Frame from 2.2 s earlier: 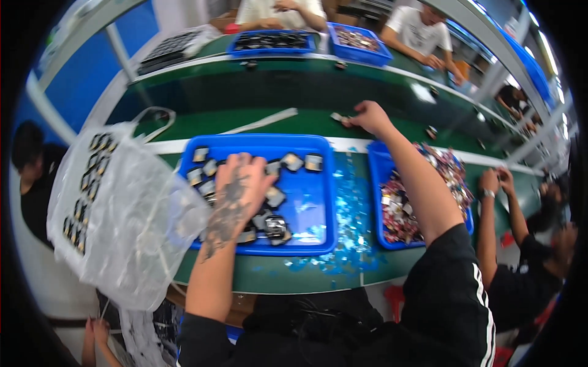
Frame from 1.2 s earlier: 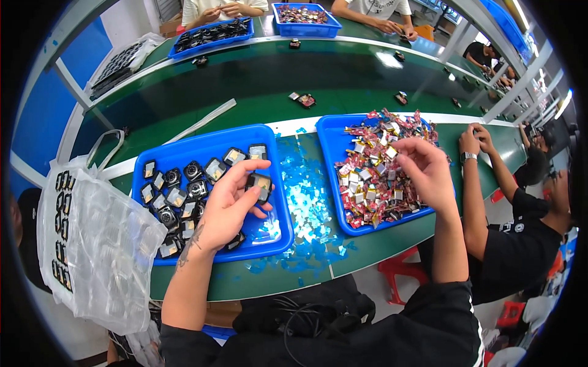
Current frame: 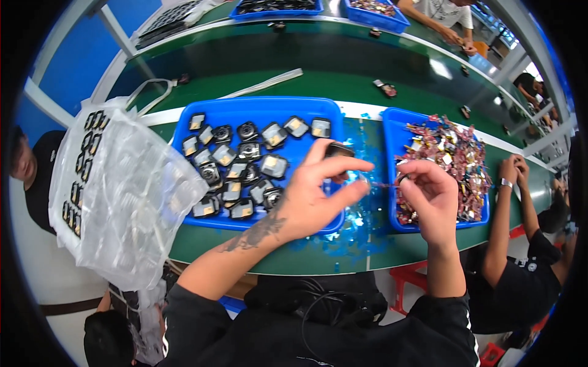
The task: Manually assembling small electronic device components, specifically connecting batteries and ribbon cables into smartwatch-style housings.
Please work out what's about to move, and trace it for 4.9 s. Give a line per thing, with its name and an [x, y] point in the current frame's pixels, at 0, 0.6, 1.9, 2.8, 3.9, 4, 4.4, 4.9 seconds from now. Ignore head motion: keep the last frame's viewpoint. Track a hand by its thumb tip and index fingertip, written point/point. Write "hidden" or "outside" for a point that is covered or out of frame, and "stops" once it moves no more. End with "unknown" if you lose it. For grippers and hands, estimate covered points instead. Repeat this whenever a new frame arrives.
black watch housing: [339, 152] [340, 171] [351, 166] [364, 174] [363, 184] [359, 188] [361, 186] [360, 182]
red circuit board with battery: [390, 185] [368, 196] [375, 187] [360, 186] [377, 206] [371, 201] [364, 195] [357, 191]
left hand: [358, 190]/[365, 166] [358, 203]/[357, 195] [348, 181]/[354, 145] [355, 193]/[363, 163] [354, 207]/[366, 194] [357, 210]/[365, 200] [356, 203]/[370, 175] [356, 197]/[360, 161]
right hand: [403, 183]/[402, 168] [375, 194]/[371, 193] [377, 188]/[376, 179] [363, 190]/[369, 186] [384, 209]/[388, 198] [382, 211]/[386, 201] [366, 198]/[381, 185] [363, 193]/[381, 178]

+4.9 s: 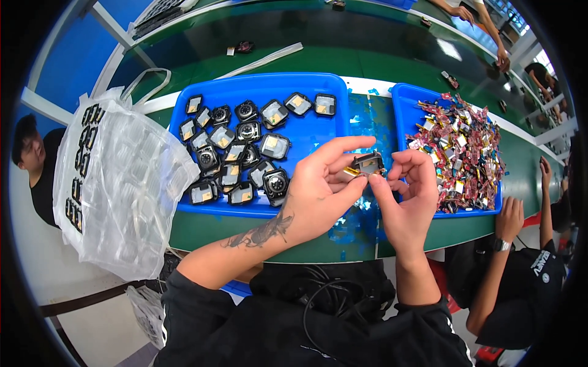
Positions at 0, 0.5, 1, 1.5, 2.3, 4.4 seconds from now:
black watch housing: [368, 165] [362, 163] [369, 145] [370, 67] [416, 64] [416, 64]
red circuit board with battery: [366, 174] [363, 173] [364, 151] [366, 69] [413, 64] [413, 64]
black watch housing: hidden hidden hidden hidden [337, 155] [356, 162]
left hand: [364, 181]/[370, 141] [367, 178]/[367, 151] [359, 159]/[354, 111] [285, 150]/[273, 123] [333, 138]/[346, 136] [378, 192]/[374, 182]
right hand: [373, 176]/[392, 160] [374, 179]/[385, 149] [377, 155]/[379, 124] [371, 71]/[377, 63] [423, 112]/[427, 105] [386, 173]/[391, 167]

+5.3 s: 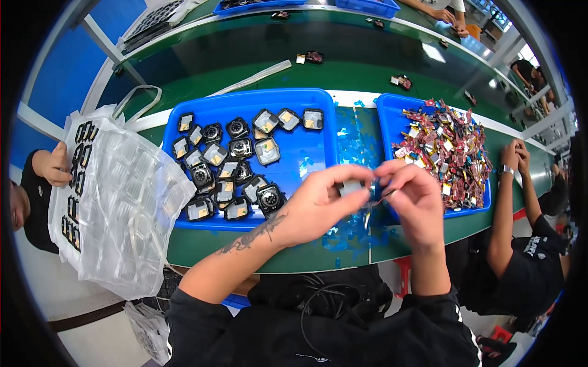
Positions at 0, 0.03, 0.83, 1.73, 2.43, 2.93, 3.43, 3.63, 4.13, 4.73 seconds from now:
black watch housing: [351, 186] [346, 177] [365, 167] [373, 155] [365, 181] [376, 186] [362, 184] [350, 149] [346, 74] [369, 77]
red circuit board with battery: [378, 193] [374, 192] [365, 182] [388, 176] [383, 196] [379, 191] [362, 191] [349, 158] [342, 75] [366, 76]
black watch housing: [266, 151] [266, 151] [266, 151] [266, 151] [266, 151] [266, 151] [266, 151] [266, 151] [282, 155] [302, 160]
left hand: [364, 197]/[372, 184] [361, 193]/[369, 173] [358, 192]/[368, 152] [354, 182]/[364, 153] [355, 205]/[363, 191] [357, 204]/[371, 179] [354, 198]/[359, 154] [323, 166]/[320, 139] [271, 159]/[264, 145] [301, 164]/[299, 155]
right hand: [389, 195]/[390, 186] [391, 191]/[393, 183] [365, 181]/[368, 175] [376, 194]/[388, 176] [382, 199]/[384, 195] [373, 196]/[390, 174] [364, 192]/[378, 158] [380, 153]/[386, 116] [348, 81]/[358, 67] [407, 134]/[409, 128]

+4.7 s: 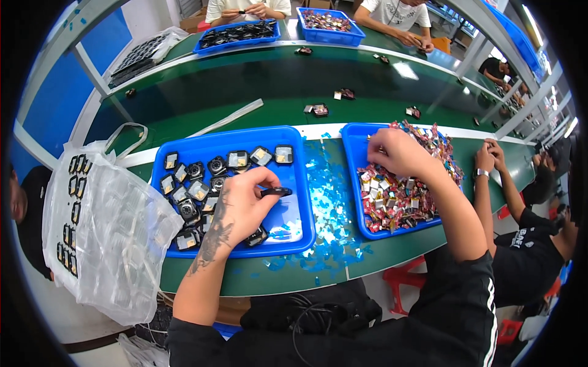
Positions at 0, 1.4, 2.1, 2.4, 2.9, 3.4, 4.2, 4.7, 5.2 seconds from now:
black watch housing: [275, 192] [298, 187] [293, 197] [305, 202] [303, 198] [302, 196] [307, 199] [318, 207] [327, 208]
red circuit board with battery: hidden [296, 215] [305, 209] [318, 214] [305, 211] [300, 209] [319, 214] [332, 224] [341, 217]
left hand: [275, 195]/[272, 188] [330, 220]/[335, 195] [330, 219]/[330, 214] [333, 223]/[337, 220] [320, 210]/[324, 179] [324, 213]/[329, 184] [320, 209]/[330, 182] [330, 229]/[341, 213] [331, 228]/[338, 213]
right hand: [373, 158]/[375, 152] [370, 207]/[368, 203] [345, 213]/[345, 210] [342, 217]/[336, 203] [334, 207]/[332, 196] [330, 205]/[331, 201] [336, 232]/[340, 210] [352, 229]/[352, 217] [345, 227]/[355, 213]

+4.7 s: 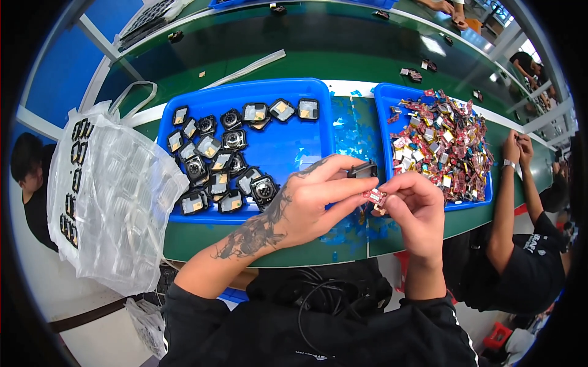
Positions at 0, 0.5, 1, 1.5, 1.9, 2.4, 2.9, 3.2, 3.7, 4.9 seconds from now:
black watch housing: [362, 171] [368, 173] [374, 174] [357, 171] [185, 191] [336, 53] [344, 50] stops
red circuit board with battery: [375, 196] [381, 187] [377, 184] [358, 182] [303, 176] [334, 57] [341, 57] stops
black watch housing: [254, 112] [254, 112] [254, 112] [254, 112] [254, 112] [264, 114] [274, 117] [304, 139] [324, 163] [339, 153]
red circuit board with battery: hidden hidden hidden hidden hidden hidden [398, 105] [400, 109] [363, 167] [375, 174]
left hand: [356, 198]/[371, 181] [358, 197]/[366, 180] [357, 197]/[368, 165] [357, 190]/[359, 146] [352, 180]/[350, 134] [262, 121]/[263, 98] [279, 120]/[273, 111] [311, 133]/[319, 117] [352, 179]/[352, 169] [345, 168]/[352, 140]
right hand: [382, 201]/[383, 187] [373, 197]/[386, 182] [368, 192]/[390, 173] [365, 187]/[383, 155] [361, 174]/[374, 138] [342, 66]/[350, 53] [399, 111]/[395, 103] [399, 122]/[403, 118] [358, 177]/[363, 165] [386, 175]/[394, 162]

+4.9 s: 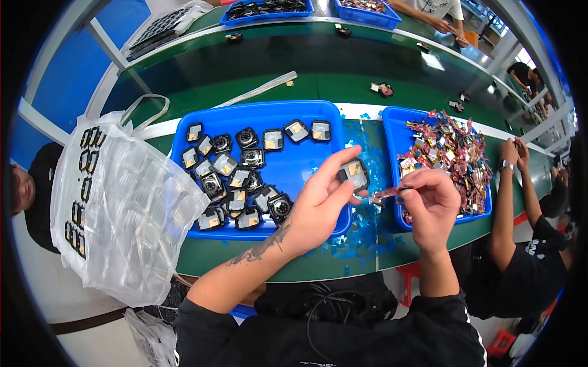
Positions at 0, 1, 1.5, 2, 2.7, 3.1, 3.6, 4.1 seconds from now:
black watch housing: [353, 174] [368, 175] [370, 180] [361, 174] [366, 175] [361, 189] [363, 194] [365, 196]
red circuit board with battery: [386, 194] [367, 194] [366, 204] [360, 198] [366, 203] [377, 205] [385, 207] [380, 206]
left hand: [358, 188]/[364, 162] [361, 196]/[370, 158] [359, 198]/[370, 162] [355, 190]/[362, 153] [353, 197]/[375, 181] [359, 205]/[372, 193] [371, 207]/[371, 204] [370, 212]/[373, 203]
right hand: [396, 194]/[403, 182] [371, 189]/[375, 182] [373, 190]/[380, 186] [410, 188]/[410, 176] [369, 212]/[373, 201] [387, 205]/[389, 195] [386, 217]/[392, 187] [405, 183]/[397, 165]

